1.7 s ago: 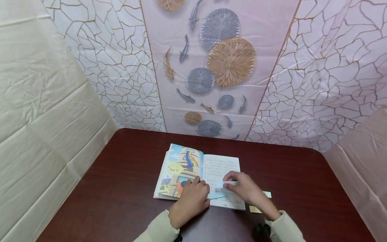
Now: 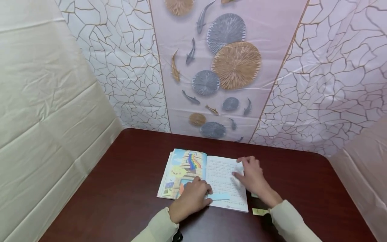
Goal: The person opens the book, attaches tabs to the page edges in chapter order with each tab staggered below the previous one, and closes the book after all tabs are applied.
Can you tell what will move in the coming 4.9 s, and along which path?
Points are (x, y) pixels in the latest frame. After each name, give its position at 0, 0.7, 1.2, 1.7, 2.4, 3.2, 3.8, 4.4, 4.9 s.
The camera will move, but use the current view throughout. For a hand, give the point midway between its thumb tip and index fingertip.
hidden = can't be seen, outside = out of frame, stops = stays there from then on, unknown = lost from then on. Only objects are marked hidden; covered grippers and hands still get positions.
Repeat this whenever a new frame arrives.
single blue sticky tab: (218, 162) (168, 155) stops
blue sticky tab pad: (219, 197) (222, 202) (253, 181) (263, 180) stops
left hand: (216, 197) (216, 193) (215, 193) (216, 193) (215, 193) (216, 186) (186, 169) (173, 176) (199, 180)
right hand: (237, 168) (224, 199) (254, 180) (264, 178) (237, 163) (226, 149) (208, 159) (206, 183) (208, 182)

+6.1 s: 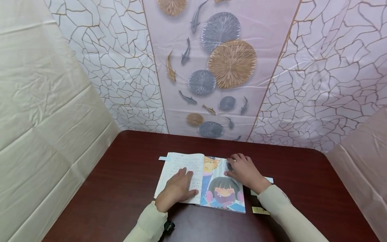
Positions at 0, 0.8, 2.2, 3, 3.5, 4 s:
left hand: (198, 181) (195, 170) (181, 173) (203, 181) stops
right hand: (229, 165) (211, 175) (206, 187) (229, 183) (260, 189) (257, 190)

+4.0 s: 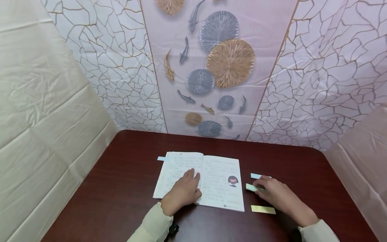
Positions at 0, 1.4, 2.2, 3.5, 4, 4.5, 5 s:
green sticky tab pad: (255, 189) (211, 193) (209, 195) (209, 195) (211, 194) (214, 196) (214, 196)
single green sticky tab: hidden hidden hidden hidden hidden (220, 184) (241, 180)
left hand: (201, 181) (209, 190) (209, 191) (212, 193) stops
right hand: (256, 189) (223, 194) (217, 191) (217, 194) (218, 191) (220, 184) (242, 180)

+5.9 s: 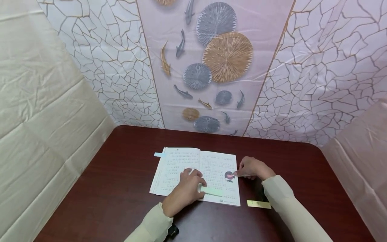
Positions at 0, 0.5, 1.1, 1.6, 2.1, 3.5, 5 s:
green sticky tab pad: (212, 191) (212, 192) (212, 193) (210, 195) (239, 192) (254, 193) (254, 193)
single green sticky tab: (241, 175) (244, 176) (198, 168) (155, 161) stops
left hand: (208, 190) (209, 190) (209, 189) (210, 190) (208, 188) (207, 187) (170, 176)
right hand: (241, 175) (240, 174) (240, 172) (215, 191) (241, 188) (231, 167) (198, 177)

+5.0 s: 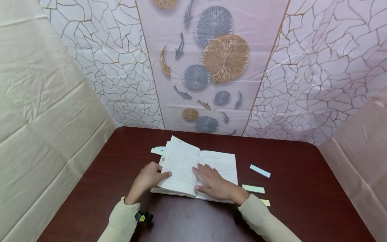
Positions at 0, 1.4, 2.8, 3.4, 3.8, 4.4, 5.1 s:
left hand: (170, 175) (194, 180) (191, 161) (170, 172) (176, 166) (199, 178) (198, 178)
right hand: (198, 175) (221, 162) (201, 167) (195, 183) (198, 183) (203, 184) (254, 201)

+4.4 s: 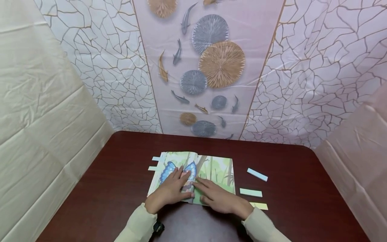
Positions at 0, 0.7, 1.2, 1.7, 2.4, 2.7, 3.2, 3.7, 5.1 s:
yellow sticky tab pad: (258, 206) (258, 206) (244, 198) (208, 190) (205, 192) (204, 192) (202, 191) (201, 191) (204, 194)
left hand: (197, 182) (196, 182) (194, 180) (194, 186) (203, 190) (204, 190) (203, 189) (203, 190) (203, 194)
right hand: (201, 187) (251, 205) (246, 199) (212, 189) (209, 193) (215, 192) (213, 194) (211, 191) (209, 191)

